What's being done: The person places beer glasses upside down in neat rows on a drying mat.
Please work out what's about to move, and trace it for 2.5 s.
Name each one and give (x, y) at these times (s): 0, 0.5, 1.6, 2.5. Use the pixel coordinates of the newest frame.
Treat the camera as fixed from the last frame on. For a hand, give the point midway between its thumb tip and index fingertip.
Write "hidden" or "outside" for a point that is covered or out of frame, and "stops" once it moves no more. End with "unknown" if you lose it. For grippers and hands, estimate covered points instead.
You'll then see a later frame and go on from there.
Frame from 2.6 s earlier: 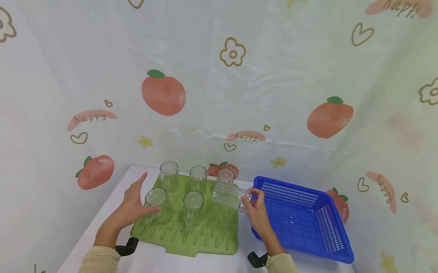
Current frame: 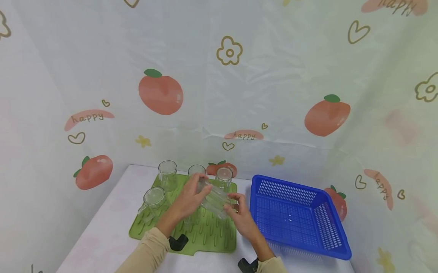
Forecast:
clear beer glass: (214, 199) (215, 201) (221, 208) (223, 212)
left hand: (208, 183) (214, 182) (230, 203) (231, 208)
right hand: (224, 202) (222, 206) (241, 191) (240, 191)

